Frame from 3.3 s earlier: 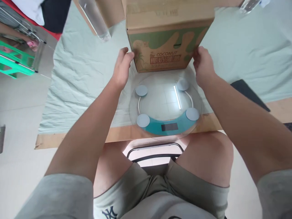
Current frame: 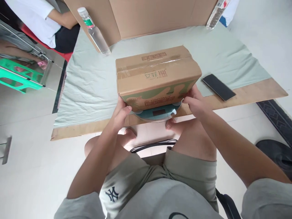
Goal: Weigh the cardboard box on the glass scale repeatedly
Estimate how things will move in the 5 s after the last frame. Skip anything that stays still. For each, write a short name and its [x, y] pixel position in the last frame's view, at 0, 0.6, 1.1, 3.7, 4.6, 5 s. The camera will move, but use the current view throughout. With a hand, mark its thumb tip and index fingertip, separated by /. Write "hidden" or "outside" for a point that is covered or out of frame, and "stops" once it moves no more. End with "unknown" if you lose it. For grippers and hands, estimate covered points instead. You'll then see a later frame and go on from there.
brown cardboard box with green coconut print: [156, 80] [147, 51] stops
left hand: [130, 107]/[132, 95] [121, 110]/[114, 118] [121, 112]/[114, 117] [122, 73]/[123, 64] [126, 113]/[117, 114] [126, 114]/[119, 114]
right hand: [182, 102]/[181, 85] [191, 94]/[192, 102] unknown

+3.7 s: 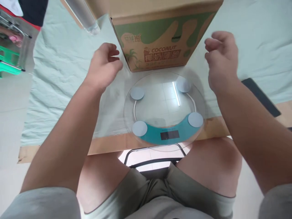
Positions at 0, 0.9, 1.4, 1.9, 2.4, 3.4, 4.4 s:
brown cardboard box with green coconut print: [161, 29] [161, 29] [161, 29] [161, 29] [161, 29] [182, 42] [162, 41]
left hand: [118, 67]/[118, 52] [123, 134]/[110, 136] [124, 133]/[112, 136] [124, 133]/[112, 136] [118, 124]/[105, 133] unknown
right hand: [205, 60]/[209, 42] [213, 111]/[230, 120] [210, 114]/[227, 121] [213, 114]/[227, 121] [222, 107]/[235, 117] outside/[260, 13] unknown

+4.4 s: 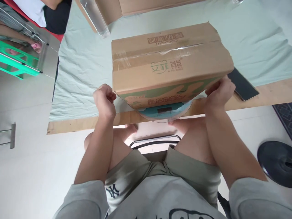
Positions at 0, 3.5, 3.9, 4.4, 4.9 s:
left hand: [108, 87]/[105, 96] [106, 40]/[106, 36] [123, 89]/[115, 101] [126, 92]/[118, 98] [127, 91]/[117, 93]

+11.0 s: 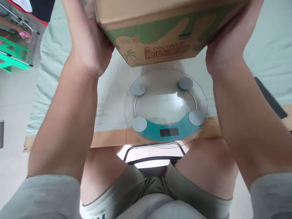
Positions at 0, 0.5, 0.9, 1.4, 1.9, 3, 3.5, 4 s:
brown cardboard box with green coconut print: [164, 26] [161, 31] [161, 31] [158, 35] [158, 35] [158, 35] [158, 38] [164, 45]
right hand: outside/[222, 9] [217, 12]/[192, 11] [215, 13]/[193, 19] [247, 72]/[248, 84] [242, 73]/[245, 76] [205, 51]/[213, 23] [191, 64]/[198, 22] [225, 102]/[278, 17]

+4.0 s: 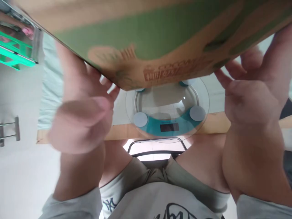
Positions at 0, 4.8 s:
brown cardboard box with green coconut print: [160, 33] outside
left hand: [108, 104]/[94, 38] [117, 66]/[128, 45]

